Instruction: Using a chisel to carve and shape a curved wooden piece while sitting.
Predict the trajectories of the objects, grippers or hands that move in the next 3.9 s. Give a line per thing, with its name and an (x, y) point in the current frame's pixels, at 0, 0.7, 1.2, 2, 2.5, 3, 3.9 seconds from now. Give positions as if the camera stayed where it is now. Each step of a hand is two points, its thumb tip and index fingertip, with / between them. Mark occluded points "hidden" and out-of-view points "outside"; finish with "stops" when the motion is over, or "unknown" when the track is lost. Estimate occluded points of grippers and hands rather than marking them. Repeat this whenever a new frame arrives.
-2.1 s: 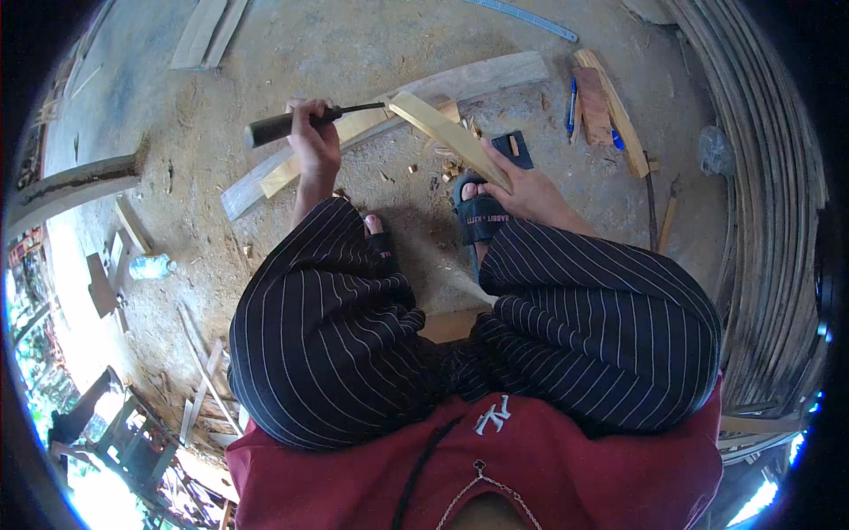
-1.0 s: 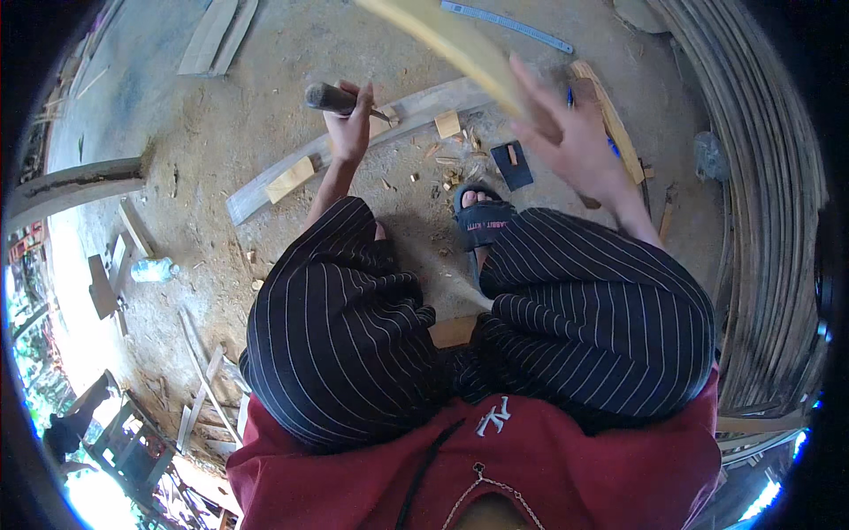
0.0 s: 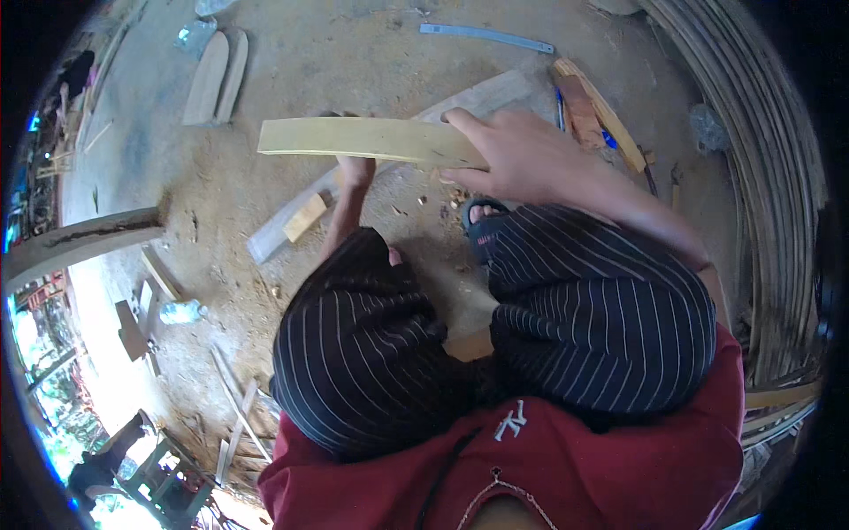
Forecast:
chisel with dark handle: (348, 117) (351, 136) (353, 132) (358, 139) (363, 124) (336, 144) (324, 155)
pale wooden stick mallet: (375, 139) (385, 100) (326, 59) (361, 115) outside (431, 121) (450, 165)
left hand: (369, 121)/(365, 118) (370, 122)/(362, 122) (370, 128)/(368, 124) (372, 113)/(370, 126) (385, 117)/(380, 124) (356, 126)/(357, 139) (326, 134)/(328, 149)
right hand: (451, 170)/(449, 110) (455, 134)/(470, 83) (455, 152)/(459, 104) (439, 164)/(471, 124) (468, 84)/(487, 59) (486, 167)/(510, 157) (489, 207)/(514, 196)

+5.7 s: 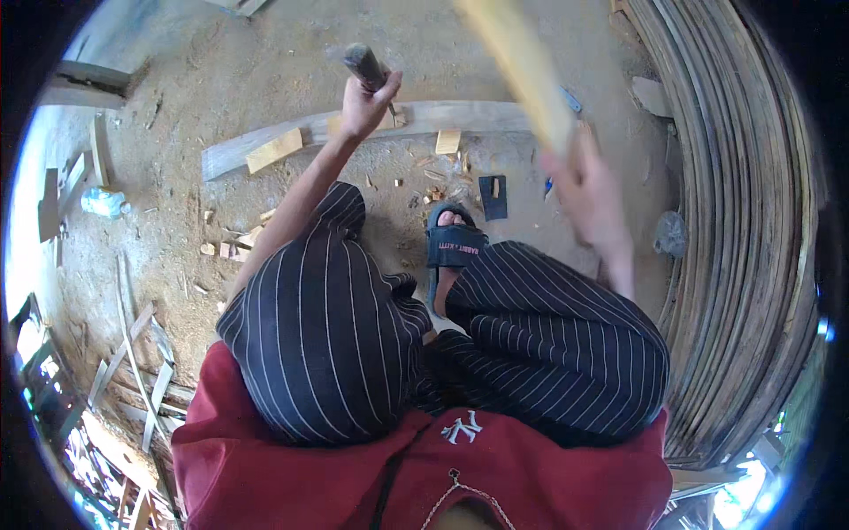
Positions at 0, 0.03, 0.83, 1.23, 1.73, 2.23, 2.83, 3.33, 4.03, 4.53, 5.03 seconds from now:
pale wooden stick mallet: (520, 60) (560, 56) (588, 24) (620, 35) (406, 86) (594, 36) (417, 49) (543, 39) (422, 93) (494, 17) (440, 83)
left hand: (397, 75)/(389, 89) (399, 76)/(390, 90) (404, 77)/(394, 90) stops
right hand: (525, 173)/(542, 161) (541, 163)/(557, 151) (556, 141)/(571, 114) (521, 142)/(540, 106) (474, 168)/(509, 149) (525, 133)/(547, 113) (489, 152)/(522, 130) (504, 142)/(526, 132) (492, 177)/(524, 135) (525, 152)/(559, 115) (494, 162)/(532, 131)

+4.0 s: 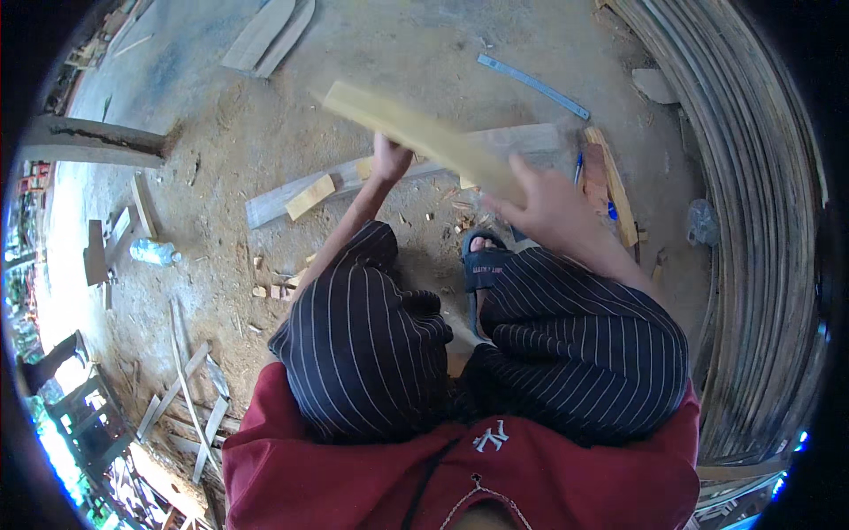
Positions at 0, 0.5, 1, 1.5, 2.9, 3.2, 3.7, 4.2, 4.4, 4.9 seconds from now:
chisel with dark handle: (395, 124) (399, 126) (394, 133) (361, 151) (361, 144) (362, 142) (384, 126) (386, 121) (393, 134) (384, 129)
pale wooden stick mallet: (424, 135) (464, 56) (437, 124) (468, 185) (465, 192) (465, 191) (478, 86) (437, 43) (407, 99) (413, 111)
left hand: (420, 126)/(415, 125) (424, 124)/(413, 131) (418, 121)/(407, 129) (375, 134)/(373, 146) (373, 130)/(366, 139) (371, 128)/(367, 139) (411, 120)/(404, 132) (409, 118)/(407, 122) stops
right hand: (495, 198)/(522, 154) (514, 170)/(547, 129) (494, 185)/(528, 149) (492, 234)/(516, 226) (487, 242)/(513, 238) (488, 242)/(514, 237) (530, 183)/(546, 155) (501, 170)/(512, 91) (487, 192)/(495, 124) (485, 186)/(495, 134)

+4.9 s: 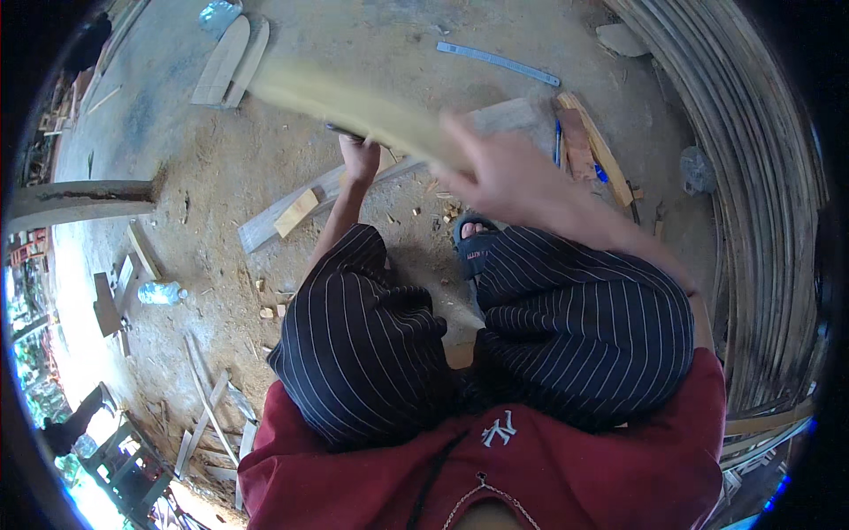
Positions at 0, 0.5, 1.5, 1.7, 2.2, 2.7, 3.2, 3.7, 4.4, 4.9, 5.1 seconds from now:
chisel with dark handle: (353, 135) (360, 130) (357, 136) (365, 122) (347, 143) (317, 175) (342, 160) (349, 157) (379, 127) (366, 133) (363, 127)
pale wooden stick mallet: (361, 114) (331, 75) (472, 55) (371, 149) (445, 164) (452, 188) (454, 187) (456, 185) (379, 117) (368, 118) (467, 84)
left hand: (380, 121)/(378, 121) (378, 125)/(375, 120) (381, 125)/(375, 137) (388, 125)/(382, 128) (361, 127)/(356, 138) (300, 165)/(309, 172) (353, 146)/(348, 155) (371, 146)/(371, 152) (398, 127)/(395, 129) (385, 120)/(382, 133) (383, 124)/(383, 130)
right hand: (446, 171)/(449, 118) (447, 171)/(454, 126) (466, 159)/(481, 122) (449, 187)/(468, 152) (485, 214)/(503, 196) (479, 235)/(494, 226) (478, 233)/(483, 219) (482, 231)/(493, 215) (455, 174)/(460, 113) (459, 169)/(477, 130) (468, 155)/(476, 115)

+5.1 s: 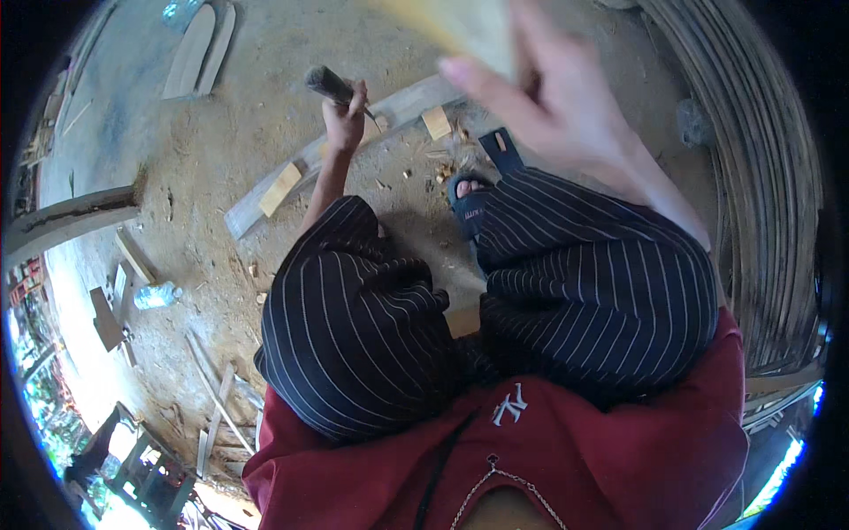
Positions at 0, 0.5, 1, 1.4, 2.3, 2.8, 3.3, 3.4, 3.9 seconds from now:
chisel with dark handle: (341, 91) (340, 91) (336, 99) (337, 99) (326, 94) (307, 122) (283, 154) (291, 148) (310, 130)
pale wooden stick mallet: (451, 24) (377, 119) (409, 9) (323, 7) (432, 106) (429, 140) stops
left hand: (363, 86)/(363, 92) (364, 92)/(357, 92) (362, 90)/(355, 97) (360, 92)/(359, 96) (341, 80)/(339, 86) (294, 111)/(294, 119) (240, 164)/(252, 168) (247, 152)/(259, 158) (295, 113)/(294, 125)
right hand: (459, 99)/(464, 58) (445, 148)/(453, 96) (470, 92)/(471, 38) (446, 107)/(458, 68) (474, 151)/(494, 137) (464, 183)/(490, 169) stops

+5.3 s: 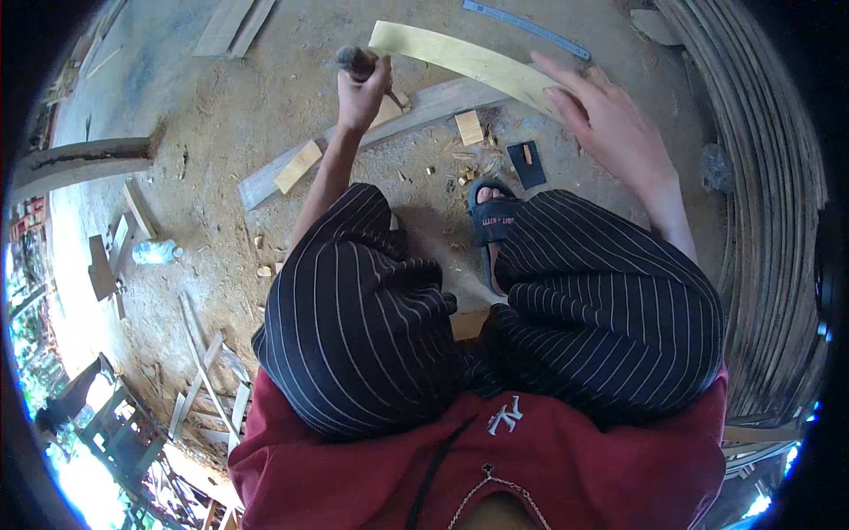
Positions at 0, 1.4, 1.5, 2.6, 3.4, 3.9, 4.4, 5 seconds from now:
chisel with dark handle: (367, 73) (369, 78) (371, 79) (376, 73) (363, 56) (364, 83) (345, 109) (321, 118)
pale wooden stick mallet: (475, 62) (399, 52) (410, 61) (506, 32) (383, 81) (579, 19) (457, 140) (480, 135)
left hand: (388, 60)/(384, 68) (398, 62)/(396, 71) (397, 61)/(393, 72) (399, 66)/(394, 76) (392, 70)/(387, 72) (380, 70)/(374, 80) (335, 96)/(333, 103) (329, 96)/(318, 107)
right hand: (559, 96)/(553, 49) (513, 103)/(524, 3) (503, 116)/(495, 26) (501, 101)/(502, 11) (475, 138)/(442, 74) (558, 94)/(593, 10) (496, 197)/(496, 153) (506, 196)/(513, 153)

